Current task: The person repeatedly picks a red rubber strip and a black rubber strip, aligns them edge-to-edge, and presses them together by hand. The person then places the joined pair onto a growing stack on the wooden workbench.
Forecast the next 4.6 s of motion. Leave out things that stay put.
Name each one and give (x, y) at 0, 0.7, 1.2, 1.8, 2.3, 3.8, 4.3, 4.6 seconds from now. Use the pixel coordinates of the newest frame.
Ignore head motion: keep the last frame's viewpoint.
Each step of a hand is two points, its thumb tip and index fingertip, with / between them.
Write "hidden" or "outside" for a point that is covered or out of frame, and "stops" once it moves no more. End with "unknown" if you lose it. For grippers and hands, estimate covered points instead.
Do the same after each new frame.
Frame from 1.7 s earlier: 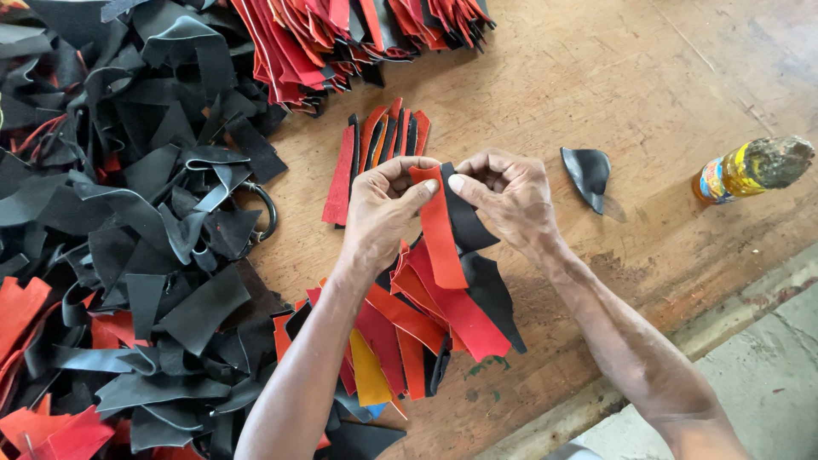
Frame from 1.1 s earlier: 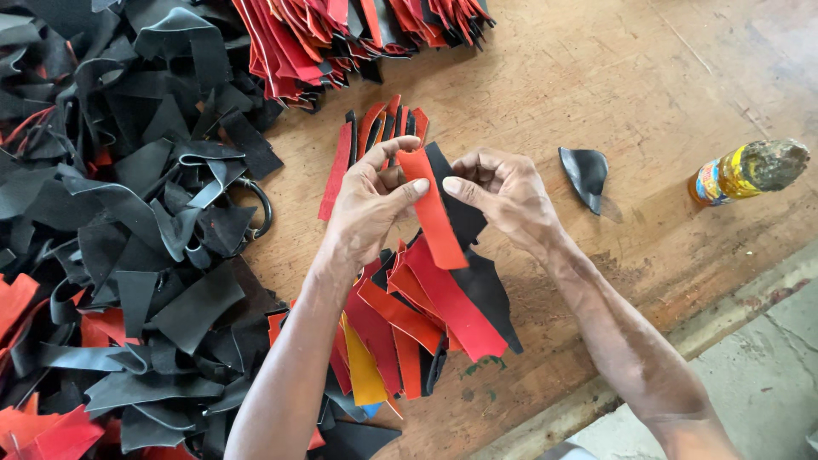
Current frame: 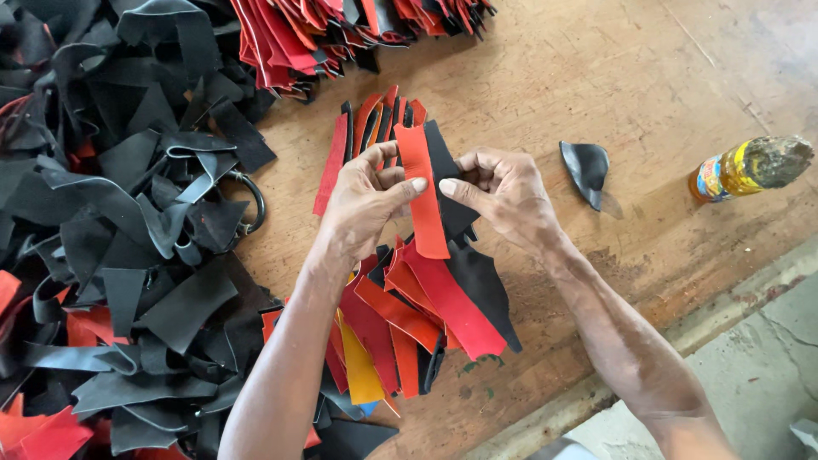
orange-red rubber strip: (422, 192) (418, 196) (415, 183) (414, 185) (421, 169) (424, 153) (418, 145) (422, 142)
wide black rubber strip: (450, 187) (447, 194) (443, 178) (442, 180) (449, 164) (452, 148) (450, 142) (452, 138)
left hand: (422, 183)/(410, 146) (425, 187)/(411, 151) (423, 184)/(417, 149) (425, 189)/(422, 149) (428, 186)/(423, 154) (432, 192)/(425, 147) (431, 196)/(417, 134) (433, 202)/(417, 128)
right hand: (444, 189)/(446, 177) (443, 186)/(452, 189) (446, 192)/(440, 173) (442, 195)/(438, 183) (447, 179)/(448, 160) (447, 186)/(449, 159) (444, 189)/(446, 155) (445, 190)/(438, 166)

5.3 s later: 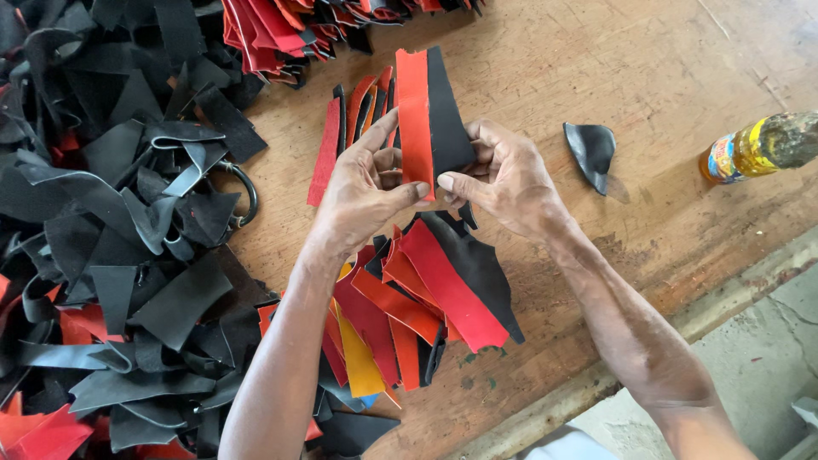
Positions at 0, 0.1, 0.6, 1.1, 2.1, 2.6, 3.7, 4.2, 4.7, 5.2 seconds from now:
orange-red rubber strip: (414, 124) (413, 124) (410, 135) (415, 123) (429, 166) (469, 291) (462, 300) stops
wide black rubber strip: (447, 120) (446, 120) (443, 133) (447, 123) (453, 157) (499, 269) (487, 279) stops
pointed red rubber strip: hidden hidden hidden hidden hidden hidden (415, 115) (416, 109) (458, 124) (476, 77)
narrow black rubber strip: hidden hidden hidden hidden hidden hidden (451, 155) (441, 142) (523, 125) (574, 121)
left hand: (428, 188)/(397, 106) (428, 190)/(399, 108) (424, 182)/(394, 124) (427, 188)/(422, 140) (436, 163)/(422, 174) (452, 239)/(442, 209) (417, 174)/(398, 115) (411, 170)/(407, 125) (393, 161)/(391, 100) (394, 140)/(385, 102)
right hand: (445, 177)/(447, 145) (443, 178)/(448, 150) (440, 182)/(439, 155) (437, 178)/(433, 165) (443, 165)/(436, 157) (491, 273)/(502, 264) (439, 151)/(457, 132) (426, 162)/(426, 143) (489, 129)/(497, 117) (540, 99)/(556, 98)

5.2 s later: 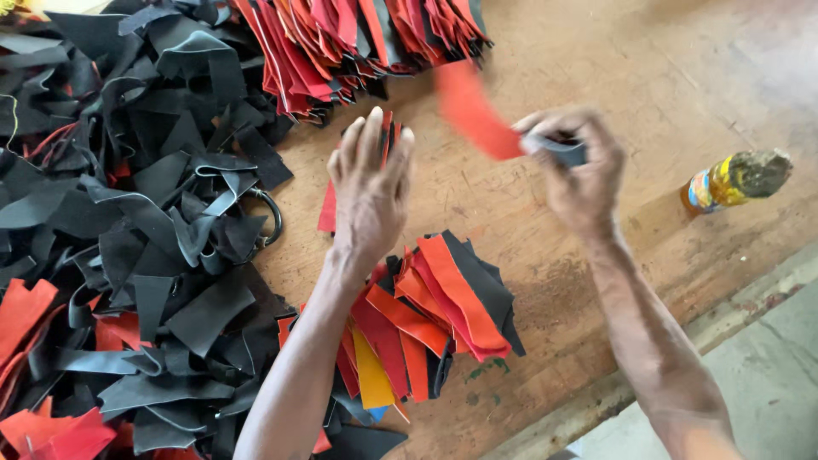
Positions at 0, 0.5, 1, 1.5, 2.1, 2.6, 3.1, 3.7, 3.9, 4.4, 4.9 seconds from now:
pointed red rubber strip: (476, 115) (494, 206) (458, 236) (395, 191) (412, 190) (422, 197) (440, 217) (441, 227) (441, 227) (444, 233) (444, 236)
narrow black rubber strip: (557, 149) (520, 159) (496, 178) (507, 152) (482, 147) (483, 181) (481, 208) (474, 218) (474, 219) (474, 227) (473, 230)
left hand: (409, 169)/(402, 137) (423, 205)/(432, 179) (449, 211)/(445, 184) (388, 175)/(386, 139) (409, 179)/(405, 154) (427, 187)/(412, 139) (439, 183)/(434, 173) (443, 188)/(448, 182) (444, 189)/(447, 184) stops
right hand: (528, 132)/(541, 131) (490, 155)/(498, 149) (486, 191)/(490, 178) (524, 146)/(509, 132) (481, 177)/(486, 162) (473, 178)/(476, 159) (472, 181)/(471, 167) (464, 190)/(464, 179) (465, 188)/(465, 178) (466, 186)/(467, 185) (462, 187)/(462, 186)

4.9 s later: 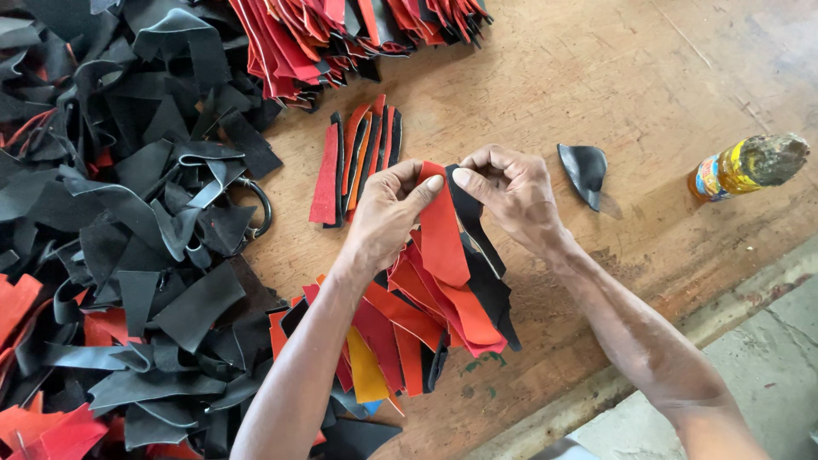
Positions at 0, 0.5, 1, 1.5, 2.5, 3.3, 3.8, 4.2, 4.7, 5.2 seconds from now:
pointed red rubber strip: (440, 226) (439, 229) (433, 228) (445, 225) (428, 217) (432, 214) (433, 205) (428, 197) (427, 199) (425, 188)
narrow black rubber strip: (470, 220) (468, 226) (466, 225) (475, 220) (469, 199) (467, 204) (462, 206) (463, 195) (460, 199) (457, 193)
left hand: (440, 179)/(447, 176) (442, 192)/(446, 171) (442, 187)/(442, 166) (443, 187)/(445, 180) (435, 197)/(436, 172) (436, 195)/(438, 171) stops
right hand: (458, 174)/(458, 172) (456, 186)/(458, 181) (454, 184)/(457, 181) (463, 177)/(463, 179) (464, 193)/(455, 183) (460, 192)/(454, 180) (455, 192)/(455, 177) (460, 195)/(464, 186) (455, 197)/(458, 190) (454, 186)/(457, 174)

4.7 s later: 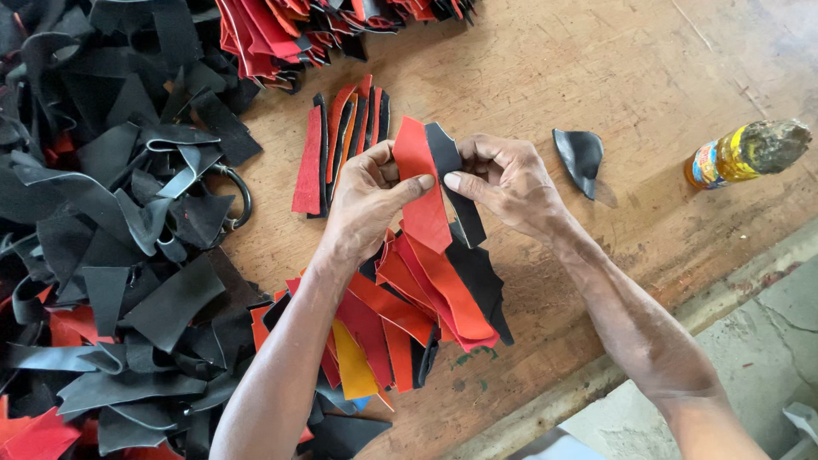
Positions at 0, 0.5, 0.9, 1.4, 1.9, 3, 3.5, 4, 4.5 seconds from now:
pointed red rubber strip: (421, 185) (419, 174) (421, 173) (423, 172) (416, 151) (420, 144) (416, 141) stops
narrow black rubber strip: (455, 185) (452, 179) (456, 177) (456, 180) (449, 156) (452, 146) (446, 141) stops
right hand: (450, 183)/(453, 175) (450, 172)/(452, 159) (453, 182)/(452, 175) (453, 183)/(453, 171) (454, 183)/(454, 163) (456, 176)/(454, 174) (450, 183)/(449, 180) stops

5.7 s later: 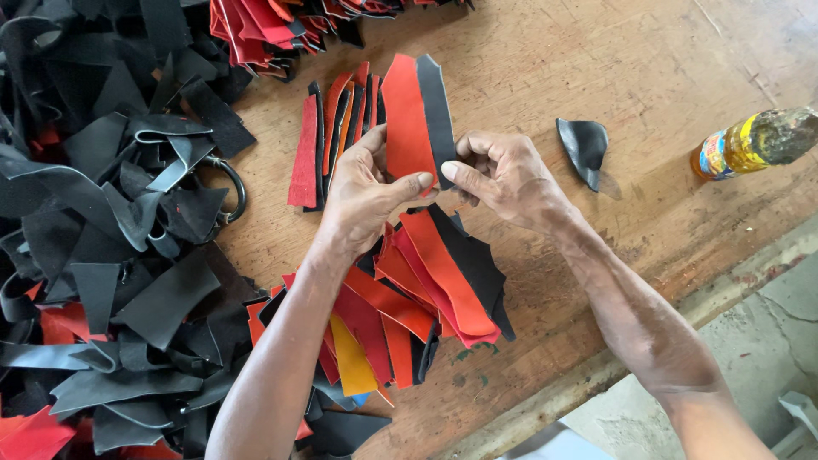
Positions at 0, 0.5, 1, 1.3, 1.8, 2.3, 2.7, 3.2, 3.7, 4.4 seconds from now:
pointed red rubber strip: (406, 124) (406, 121) (406, 130) (417, 143) (467, 92) (465, 292) stops
narrow black rubber strip: (437, 120) (436, 119) (433, 126) (447, 147) (504, 92) (491, 272) stops
tapered red rubber strip: hidden hidden hidden hidden hidden (383, 123) (383, 123) (405, 126) (538, 46) (423, 208)
thin black rubber strip: hidden hidden hidden hidden hidden (393, 125) (393, 125) (414, 120) (551, 36) (449, 231)
left hand: (431, 177)/(416, 127) (431, 179)/(421, 140) (425, 183)/(420, 168) (426, 157)/(427, 152) (415, 124)/(421, 113) (468, 243)/(468, 228) (379, 188)/(363, 118) (378, 177)/(391, 134) (381, 185)/(374, 146) (423, 163)/(432, 164)
right hand: (447, 168)/(455, 174) (439, 175)/(438, 178) (437, 176)/(446, 179) (447, 156)/(447, 155) (497, 112)/(497, 104) (477, 283)/(483, 238) (473, 200)/(482, 178) (414, 157)/(410, 134) (550, 86)/(557, 75) (445, 199)/(448, 173)

